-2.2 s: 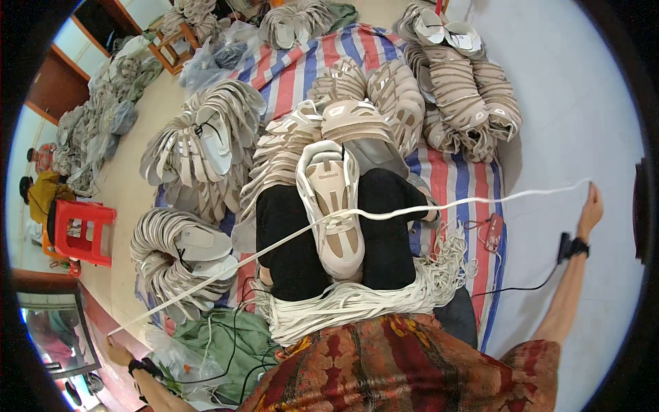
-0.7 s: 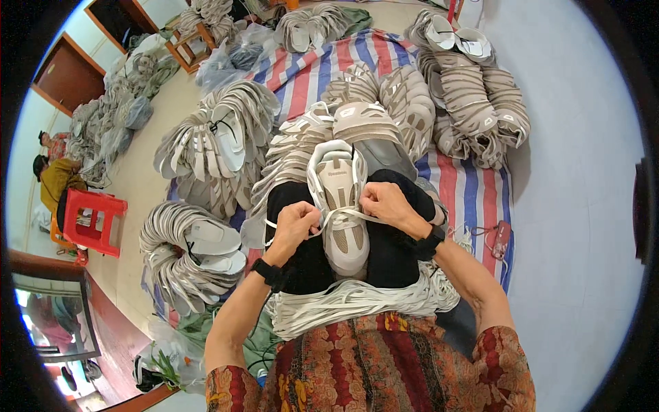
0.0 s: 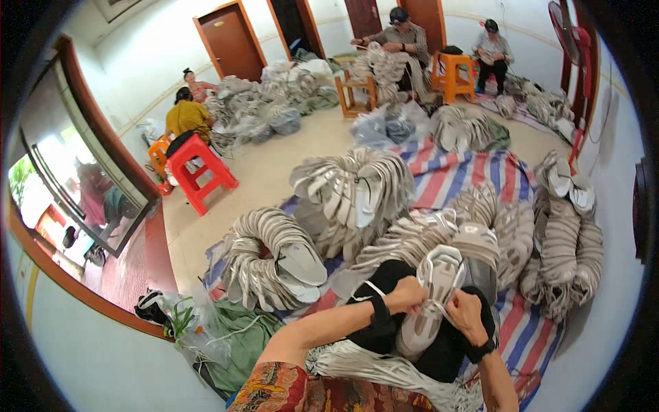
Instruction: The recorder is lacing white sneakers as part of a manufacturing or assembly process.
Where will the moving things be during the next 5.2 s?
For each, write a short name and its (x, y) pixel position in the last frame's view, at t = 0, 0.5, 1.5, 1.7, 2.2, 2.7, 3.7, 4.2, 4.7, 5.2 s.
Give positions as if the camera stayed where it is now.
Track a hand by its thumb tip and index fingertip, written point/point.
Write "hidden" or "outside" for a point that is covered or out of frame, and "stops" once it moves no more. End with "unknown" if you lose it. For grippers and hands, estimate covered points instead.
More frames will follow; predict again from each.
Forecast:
left hand: (422, 294)/(420, 299) (419, 294)/(432, 281) (454, 259)/(451, 258) (463, 273)/(463, 275) (457, 270)/(458, 262) (396, 311)/(397, 304) (428, 275)/(435, 268) (421, 260)/(425, 253) (256, 209)/(256, 206) (233, 216)/(234, 213)
right hand: (449, 300)/(452, 301) (452, 305)/(449, 291) (463, 257)/(464, 257) (472, 240)/(471, 238) (444, 291)/(446, 287) (493, 284)/(494, 270) (473, 312)/(478, 295) (431, 353)/(440, 326) (450, 317)/(451, 303) (454, 301)/(457, 286)

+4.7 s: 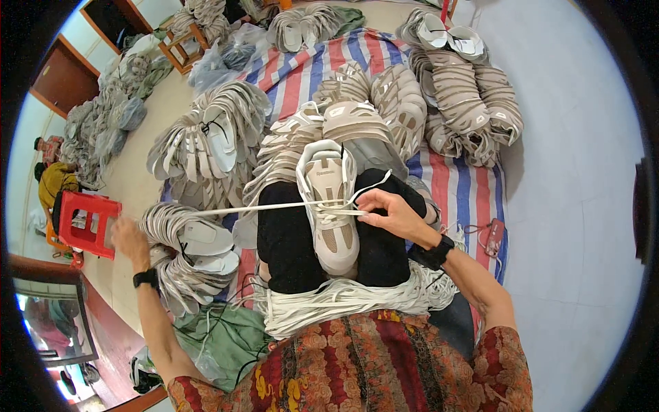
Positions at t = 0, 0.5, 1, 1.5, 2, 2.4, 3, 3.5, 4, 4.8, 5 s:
left hand: (132, 223)/(130, 220) (121, 244)/(120, 241) (308, 203)/(304, 197) (316, 212)/(319, 206) (330, 223)/(327, 219) (316, 232)/(322, 215) (318, 224)/(320, 215) (317, 225)/(313, 221) (306, 205)/(298, 205) (314, 201)/(317, 195) (302, 212)/(304, 204)
right hand: (365, 219)/(359, 203) (362, 199)/(357, 182) (376, 182)/(375, 177) (361, 200)/(359, 192) (347, 208)/(348, 203) (350, 198)/(353, 196) (350, 202)/(355, 200) (349, 202)/(354, 200) (370, 179)/(377, 185) (371, 195)/(379, 200) (395, 197)/(398, 201)

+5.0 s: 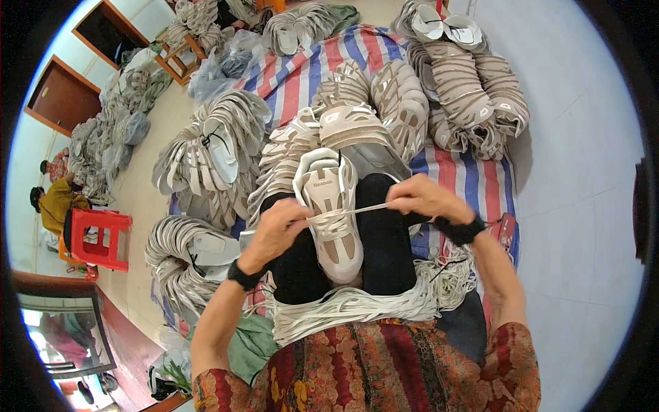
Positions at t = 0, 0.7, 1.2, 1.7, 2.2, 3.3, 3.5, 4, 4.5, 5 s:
left hand: (302, 223)/(303, 215) (138, 310)/(139, 308) (184, 229)/(186, 221) (336, 190)/(340, 190) (305, 195)/(309, 193) (310, 214)/(304, 203) (309, 219)/(305, 202) (335, 200)/(337, 194) (347, 203)/(346, 198) (310, 202)/(306, 199)
right hand: (395, 203)/(399, 206) (576, 168)/(576, 165) (374, 199)/(367, 191) (359, 201)/(358, 204) (354, 199)/(356, 198) (327, 215)/(320, 206) (322, 211)/(320, 206) (363, 177)/(362, 170) (358, 204)/(347, 183) (341, 208)/(333, 195)

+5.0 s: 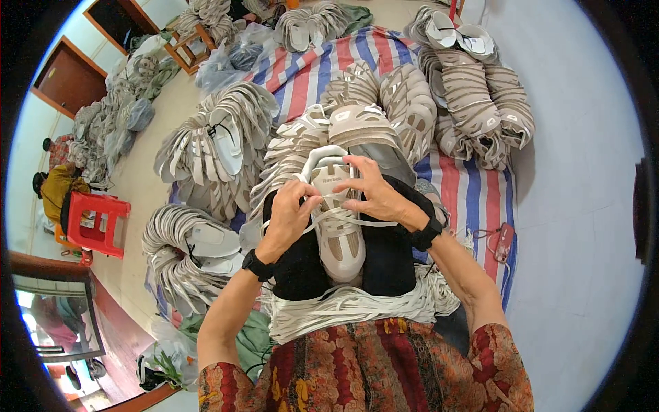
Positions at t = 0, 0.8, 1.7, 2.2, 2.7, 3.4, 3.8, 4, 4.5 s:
left hand: (316, 199)/(313, 195) (329, 198)/(322, 165) (329, 198)/(320, 165) (327, 198)/(320, 165) (329, 199)/(320, 166) (328, 195)/(319, 163) (328, 198)/(319, 165) (327, 201)/(319, 168) (312, 191)/(310, 170)
right hand: (346, 207)/(339, 193) (353, 203)/(353, 197) (350, 199)/(353, 196) (346, 198)/(349, 195) (347, 199)/(351, 197) (342, 194)/(341, 195) (350, 197)/(351, 195) stops

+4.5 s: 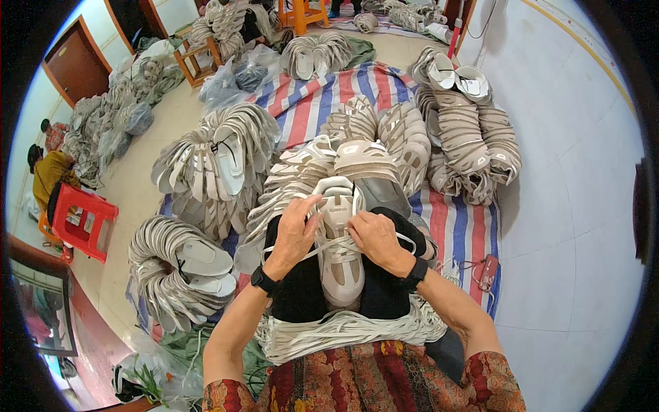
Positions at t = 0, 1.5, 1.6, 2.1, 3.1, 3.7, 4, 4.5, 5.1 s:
left hand: (319, 218)/(319, 198) (332, 227)/(332, 224) (330, 232)/(329, 226) (330, 230)/(329, 227) (332, 227)/(333, 223) (322, 231)/(320, 230) (329, 231)/(326, 231) (319, 220)/(322, 216) (270, 224)/(269, 208)
right hand: (349, 230)/(352, 226) (342, 244)/(351, 242) (341, 246)/(346, 245) (340, 251)/(345, 250) (347, 231)/(346, 232) (374, 212)/(370, 198) (352, 225)/(349, 218) (401, 189)/(404, 184) (374, 262)/(361, 246)

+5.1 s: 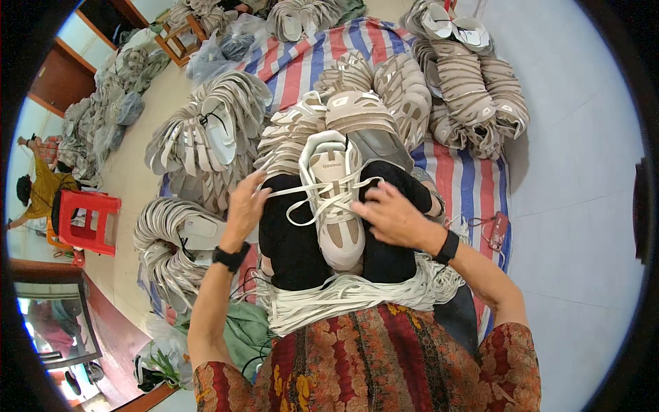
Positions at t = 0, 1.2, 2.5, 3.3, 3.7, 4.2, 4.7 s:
left hand: (263, 190)/(260, 173) (294, 206)/(289, 198) (303, 202)/(297, 197) (314, 190)/(312, 187) (316, 199)/(319, 191) stops
right hand: (374, 221)/(359, 205) (347, 185)/(349, 179) (361, 176)/(369, 181) (354, 190)/(344, 171) (348, 188)/(342, 179) (344, 183)/(347, 182) (346, 182)/(347, 182)

